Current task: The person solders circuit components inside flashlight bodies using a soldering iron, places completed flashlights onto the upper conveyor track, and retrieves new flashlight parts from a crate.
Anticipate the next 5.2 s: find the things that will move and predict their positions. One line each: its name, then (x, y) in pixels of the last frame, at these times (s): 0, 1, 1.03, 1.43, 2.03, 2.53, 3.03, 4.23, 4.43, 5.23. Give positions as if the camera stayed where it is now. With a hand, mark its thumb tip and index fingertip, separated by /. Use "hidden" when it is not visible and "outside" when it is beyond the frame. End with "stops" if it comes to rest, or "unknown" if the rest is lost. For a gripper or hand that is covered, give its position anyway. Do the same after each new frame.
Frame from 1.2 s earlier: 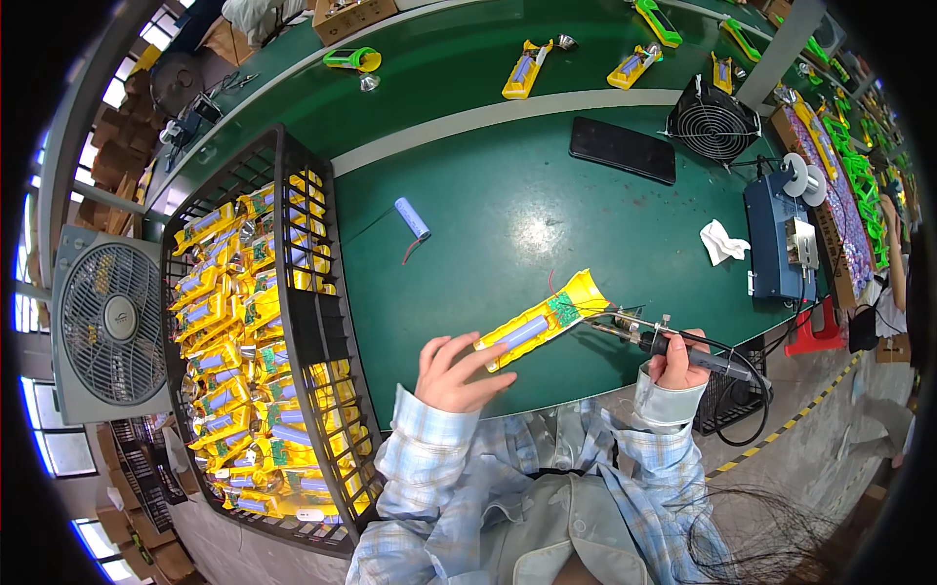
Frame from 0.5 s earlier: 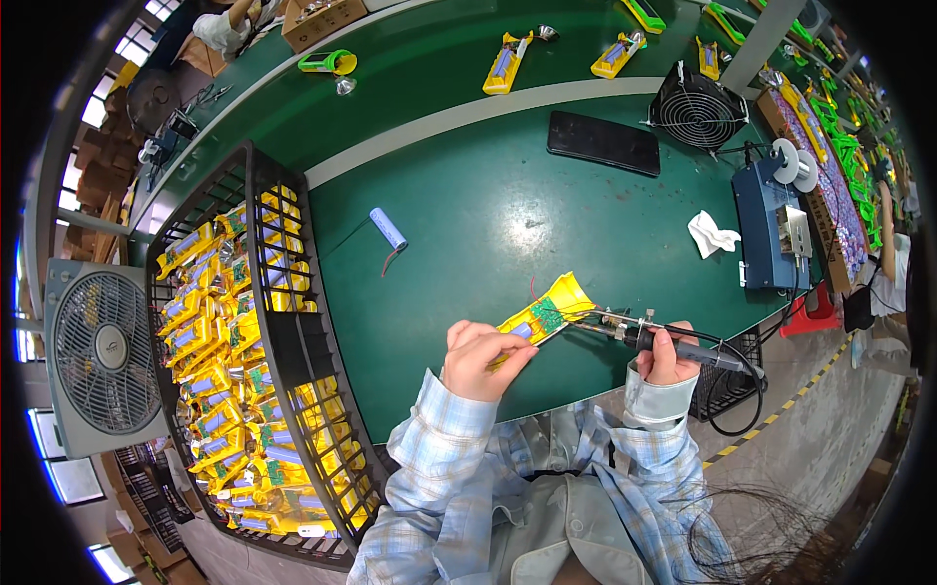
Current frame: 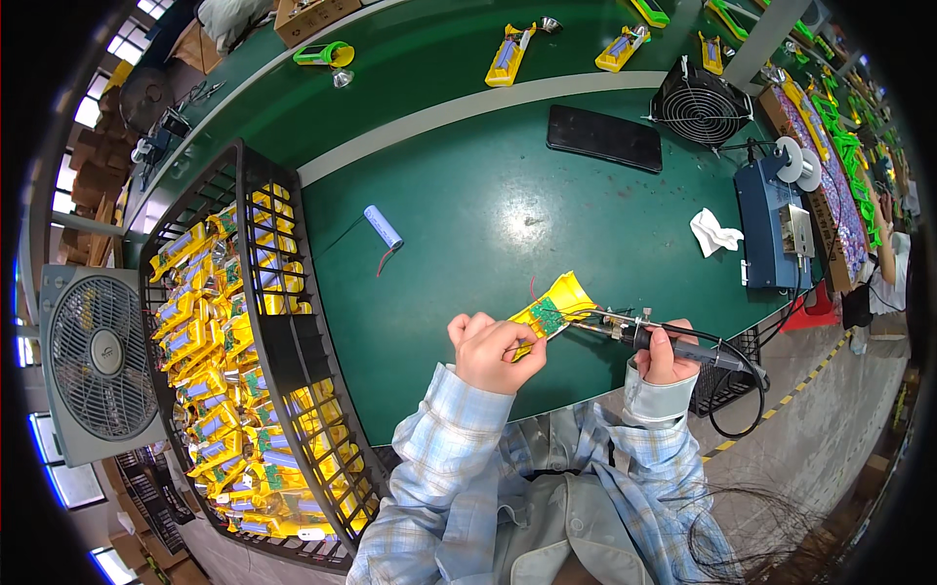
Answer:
soldering iron with solder feeder: (656, 339) (653, 336) (653, 339) (651, 339) (673, 340) (688, 309) (706, 220) (695, 201) (691, 201) (681, 208)
yellow flashlight body with battery: (529, 326) (529, 326) (529, 325) (528, 325) (530, 326) (534, 326) (462, 180) (426, 86) stops
left hand: (535, 342)/(528, 346) (534, 341)/(527, 348) (534, 341)/(527, 348) (534, 340)/(526, 348) (534, 335)/(526, 343) (539, 342)/(526, 337) (477, 211)/(443, 191) (208, 460)/(161, 396) (205, 502)/(186, 481) (211, 455)/(187, 432)
right hand: (658, 326)/(652, 331) (643, 322)/(637, 326) (643, 324)/(637, 327) (632, 329)/(633, 327) (668, 324)/(664, 331) (692, 298)/(693, 298) (694, 218)/(691, 220) (689, 202)/(688, 198) (686, 202)/(685, 196) (677, 206)/(679, 197)

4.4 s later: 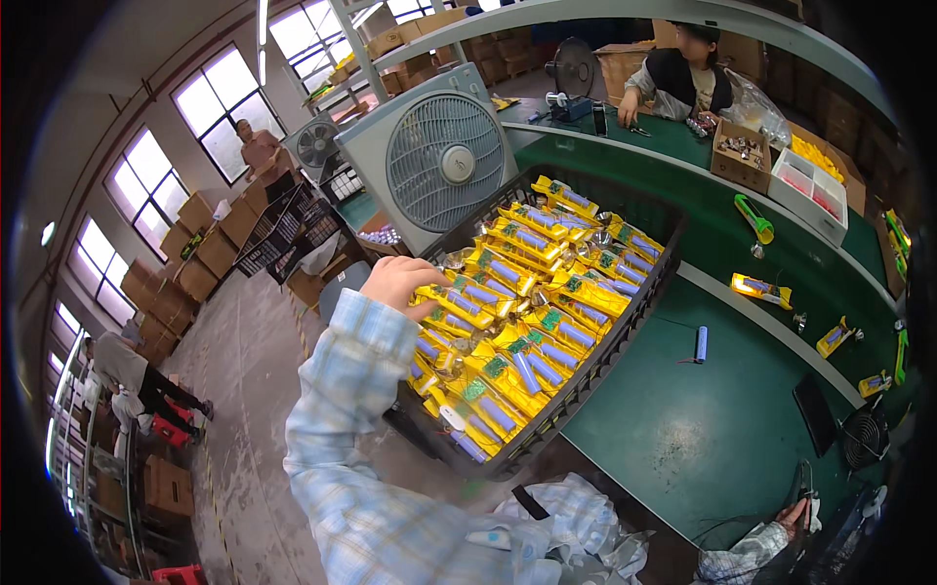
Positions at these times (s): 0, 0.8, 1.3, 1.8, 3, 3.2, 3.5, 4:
soldering iron with solder feeder: (807, 505) (800, 502) (796, 505) (793, 508) (794, 519) (792, 522) (780, 519) (755, 508)
yellow flashlight body with battery: hidden (466, 283) (734, 449) (729, 474) (709, 449) stops
left hand: (439, 309)/(456, 287) (458, 301)/(479, 274) (727, 456)/(737, 473) (765, 419)/(780, 421) (697, 466)/(702, 460) stops
right hand: (804, 502)/(806, 500) (800, 498)/(805, 495) (798, 499)/(794, 500) (798, 502)/(794, 502) (798, 510)/(794, 510) (798, 513)/(795, 512) (784, 514)/(783, 513) (757, 500)/(754, 506)

